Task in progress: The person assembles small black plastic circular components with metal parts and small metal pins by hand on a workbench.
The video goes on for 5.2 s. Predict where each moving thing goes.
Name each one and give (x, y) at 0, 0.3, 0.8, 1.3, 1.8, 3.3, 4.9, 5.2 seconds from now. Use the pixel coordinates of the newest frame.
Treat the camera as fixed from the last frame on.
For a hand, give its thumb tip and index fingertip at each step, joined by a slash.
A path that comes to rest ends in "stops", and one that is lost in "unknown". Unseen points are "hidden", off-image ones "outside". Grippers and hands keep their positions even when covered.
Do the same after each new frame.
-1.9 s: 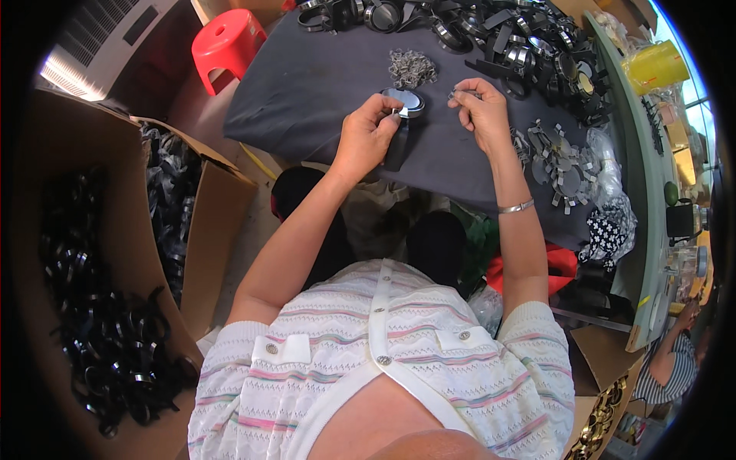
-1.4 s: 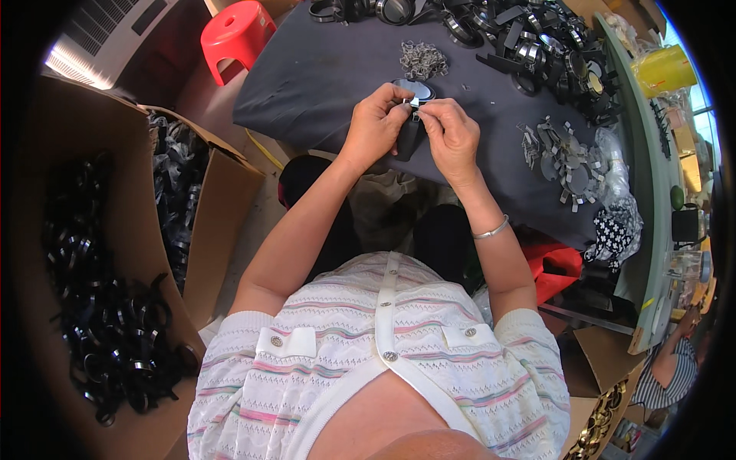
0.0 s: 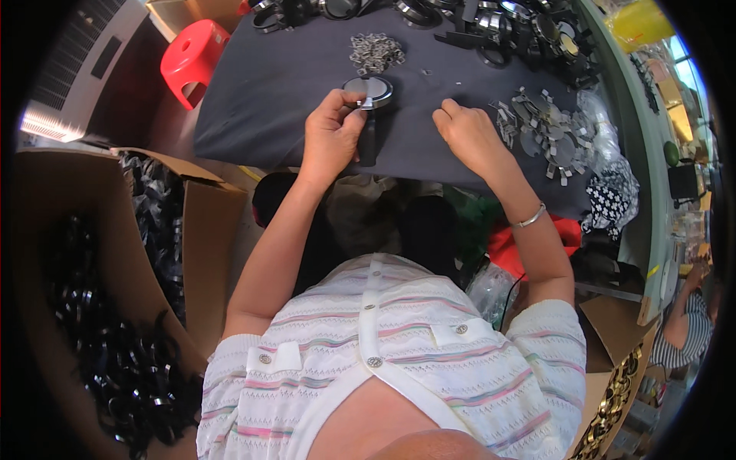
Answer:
black plastic ring with handle and chrome rim: (368, 98) (367, 97) (367, 98) (367, 97) (366, 95) (366, 97) (331, 117) (354, 101)
thin dark hand tool: hidden hidden (405, 104) (400, 109) (392, 102) hidden (343, 97) (379, 73)
left hand: (363, 109)/(365, 101) (362, 109)/(364, 100) (358, 111)/(362, 100) (357, 111)/(361, 99) (357, 111)/(362, 101) (357, 111)/(362, 98) (341, 117)/(328, 111) (336, 111)/(324, 107)
right hand: (442, 122)/(445, 120) (443, 118)/(447, 118) (387, 103)/(386, 103) (385, 103)/(383, 105) (380, 96)/(384, 93) (376, 106)/(389, 84) (346, 104)/(345, 92) (377, 79)/(382, 75)

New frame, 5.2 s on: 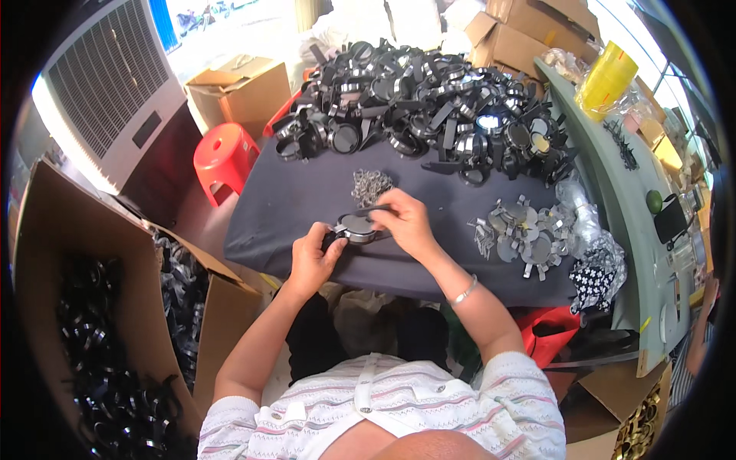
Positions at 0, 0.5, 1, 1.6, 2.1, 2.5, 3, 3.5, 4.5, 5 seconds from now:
thin dark hand tool: (374, 208) (397, 229) hidden hidden hidden hidden hidden hidden hidden hidden
black plastic ring with handle and chrome rim: hidden hidden hidden hidden (216, 262) (342, 227) (350, 223) (353, 226) stops
left hand: (340, 239)/(330, 235) (369, 17)/(364, 27) (213, 256)/(208, 248) (178, 369)/(173, 362) (228, 286)/(218, 281) (335, 251)/(322, 217) (347, 242)/(338, 216) (353, 248)/(344, 217) (360, 253)/(345, 215) (361, 249)/(350, 214)
right hand: (373, 213)/(376, 210) (395, 231)/(403, 225) (426, 211)/(427, 203) (420, 201)/(415, 194) (356, 254)/(348, 246) (346, 257)/(351, 260) (470, 215)/(472, 206) (502, 199)/(507, 200) (362, 227)/(363, 225) (364, 230)/(365, 231)

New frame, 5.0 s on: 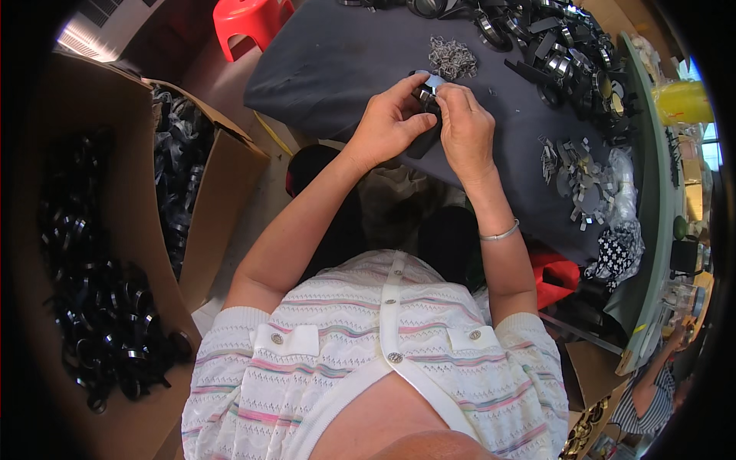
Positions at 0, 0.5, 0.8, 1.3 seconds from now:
left hand: (432, 118)/(428, 76) (426, 107)/(430, 91) (420, 102)/(426, 91) (421, 102)/(426, 93)
right hand: (442, 97)/(444, 99) (437, 100)/(440, 99) (443, 100)/(447, 98) (489, 88)/(493, 90)

